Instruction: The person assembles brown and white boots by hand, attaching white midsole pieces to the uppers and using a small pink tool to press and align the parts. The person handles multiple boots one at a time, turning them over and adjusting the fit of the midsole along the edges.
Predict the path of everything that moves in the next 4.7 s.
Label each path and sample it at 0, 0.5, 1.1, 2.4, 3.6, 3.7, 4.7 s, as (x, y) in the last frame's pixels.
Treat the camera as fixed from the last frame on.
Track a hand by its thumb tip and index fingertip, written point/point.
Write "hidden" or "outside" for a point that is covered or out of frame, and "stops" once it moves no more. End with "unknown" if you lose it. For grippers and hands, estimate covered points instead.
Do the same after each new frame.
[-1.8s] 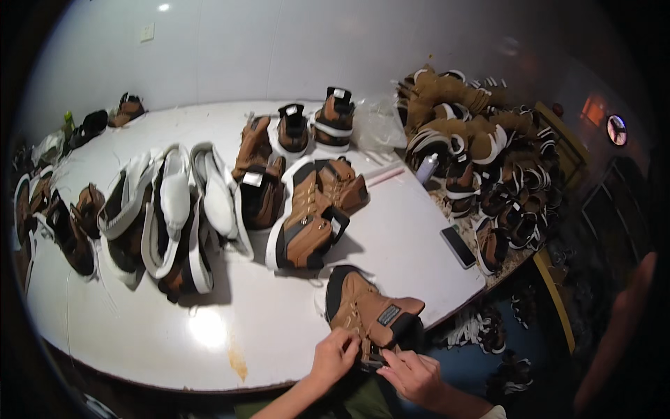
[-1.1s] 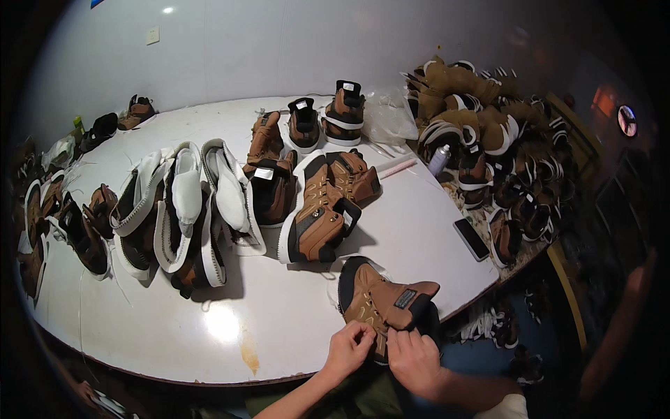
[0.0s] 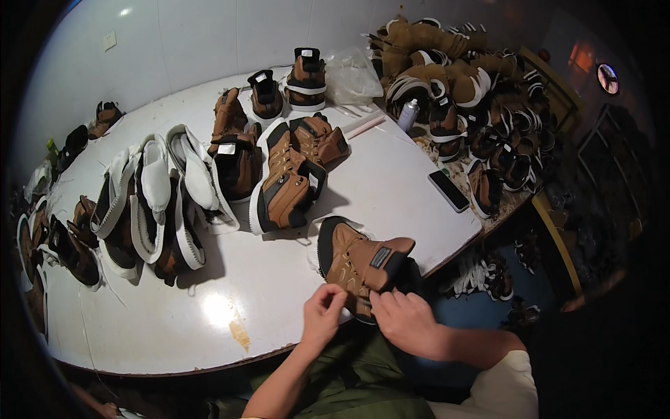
brown boot upper with white edging: (362, 264) (366, 272) (363, 268) (310, 305) (273, 313) (273, 313) (264, 323)
left hand: (343, 293)/(343, 295) (337, 356)/(332, 335) (330, 262)/(336, 270) (243, 271)/(257, 294) (226, 262)/(249, 265) (226, 262)/(246, 266) (249, 344)/(240, 337)
right hand: (379, 314)/(376, 298) (400, 219)/(404, 212) (375, 238)/(367, 245) (334, 233)/(318, 243) (309, 302)/(311, 317) (310, 303)/(313, 318) (297, 319)/(295, 326)

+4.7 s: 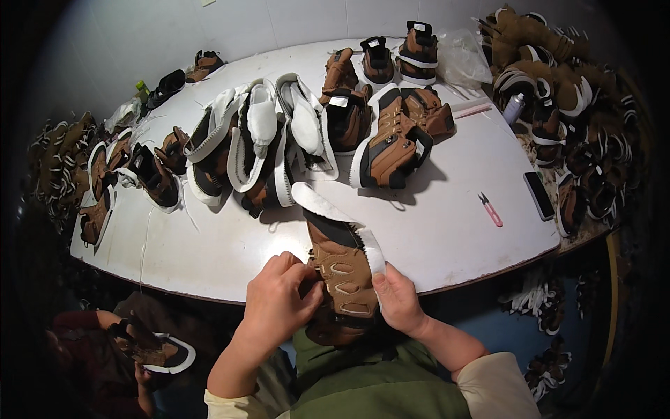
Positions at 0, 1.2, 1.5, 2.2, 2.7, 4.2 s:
pink thread snips: (491, 209) (491, 209) (491, 209) (491, 209) (491, 209) (336, 270)
right hand: (372, 274)/(367, 281) (369, 267)/(371, 277) (382, 259)/(384, 270) (359, 273)/(367, 277) (399, 267)/(391, 243) (346, 283)/(339, 262)

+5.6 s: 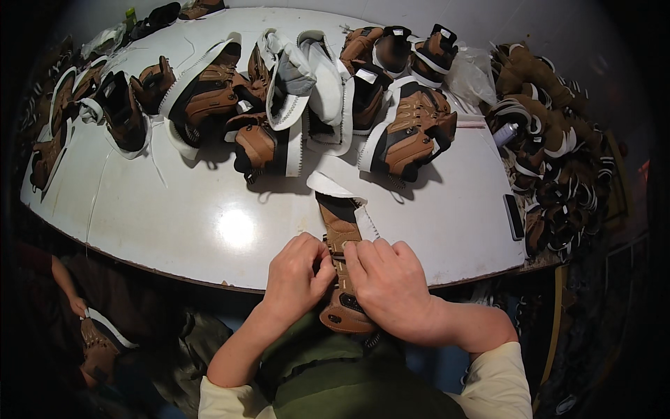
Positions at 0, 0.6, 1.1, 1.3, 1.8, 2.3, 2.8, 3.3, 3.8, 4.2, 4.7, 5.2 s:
brown boot upper with white edging: (343, 243) (351, 259) (349, 260) (363, 248) (390, 246) (380, 247) (375, 251) (378, 249) stops
pink thread snips: hidden (398, 244) (387, 299) (397, 285) (426, 264) (415, 275) (417, 270) (419, 271) (439, 276) (423, 269) (419, 277) (411, 270)
left hand: (326, 259)/(320, 259) (277, 248)/(277, 253) (285, 330)/(276, 288) (316, 296)/(316, 268) (339, 293)/(351, 263) (379, 300)/(390, 273) (371, 304)/(391, 283) (386, 285)/(377, 275) (376, 271)/(370, 271) (377, 274)/(368, 270) (377, 273)/(374, 268) (372, 274)/(366, 271)
right hand: (362, 274)/(363, 270) (400, 251)/(403, 231) (381, 287)/(395, 253) (399, 272)/(409, 245) (424, 264)/(435, 236) (417, 269)/(424, 246) (413, 271)/(421, 257) (415, 270)/(423, 258) (431, 288)/(434, 264) (421, 283)/(431, 258) (415, 287)/(424, 264) (416, 283)/(424, 261)

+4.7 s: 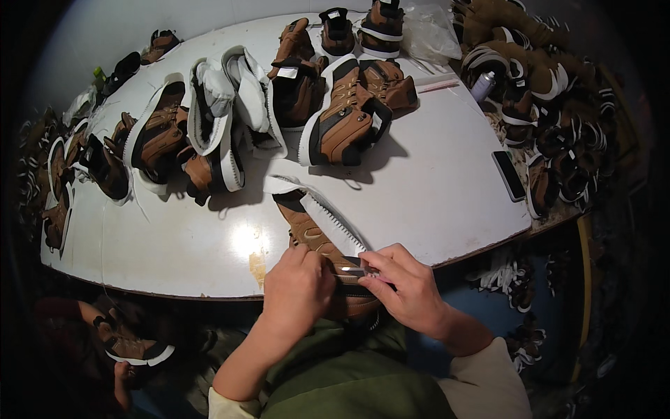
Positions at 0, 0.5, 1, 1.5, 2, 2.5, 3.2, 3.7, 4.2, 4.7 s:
pink thread snips: (359, 271) (347, 265) (338, 275) (331, 276) (331, 276) (339, 272) (354, 278) (345, 292) (335, 285) (330, 283)
left hand: (324, 270)/(318, 266) (316, 272)/(309, 270) (316, 281)/(310, 278) (317, 283)/(311, 279) (318, 282)/(312, 278) (317, 283)/(311, 279) (311, 284)/(312, 278) (305, 280)/(314, 260) (311, 280)/(310, 273) (314, 278)/(313, 273)
right hand: (361, 282)/(365, 257) (361, 278)/(362, 253) (360, 282)/(349, 258) (355, 281)/(342, 256) (353, 281)/(344, 259) (356, 280)/(355, 256) (359, 291)/(362, 263) (360, 299)/(362, 272) (356, 290)/(348, 270) (351, 291)/(344, 268)

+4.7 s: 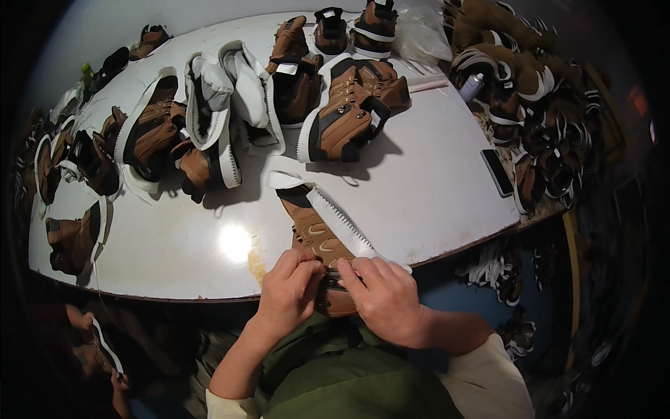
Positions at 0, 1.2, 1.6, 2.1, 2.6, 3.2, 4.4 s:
brown boot upper with white edging: (322, 241) (356, 241) (297, 213) (261, 223) (261, 240) (254, 252) (276, 265)
pink thread snips: (334, 278) (404, 230) (396, 199) hidden hidden hidden (310, 182)
left hand: (316, 274)/(316, 269) (307, 279)/(304, 256) (300, 235)/(290, 229) (296, 239)/(286, 238) (293, 265)/(283, 262) (272, 319)/(259, 301) (242, 196)/(249, 209)
right hand: (356, 285)/(348, 263) (398, 232)/(397, 219) (385, 203)/(379, 209) (345, 222)/(334, 221) (296, 210)/(295, 207) (279, 192)/(276, 196) (288, 192)/(282, 197)

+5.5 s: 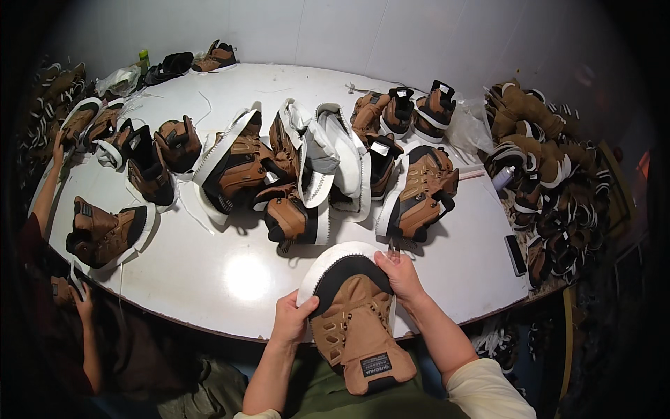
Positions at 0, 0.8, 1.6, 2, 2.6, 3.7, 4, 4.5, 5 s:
brown boot upper with white edging: (354, 314) (344, 317) (336, 316) (344, 312) (374, 308) (372, 303) (377, 311) stops
pink thread snips: (394, 251) (391, 257) (378, 250) (389, 255) (423, 289) (426, 284) (424, 288) stops
left hand: (317, 298)/(321, 290) (303, 299)/(309, 287) (292, 294)/(300, 283) (306, 286)/(312, 277) (342, 284)/(348, 276) (336, 291)/(328, 282) (364, 322)/(358, 321) (362, 322)/(357, 323) (356, 322)/(355, 323)
right hand: (376, 254)/(374, 265) (371, 257)/(368, 272) (359, 254)/(365, 269) (372, 255)/(372, 269) (410, 285)/(405, 297) (412, 280)/(406, 285) (411, 284)/(402, 288) (409, 287)/(397, 285) (407, 288)/(398, 290)

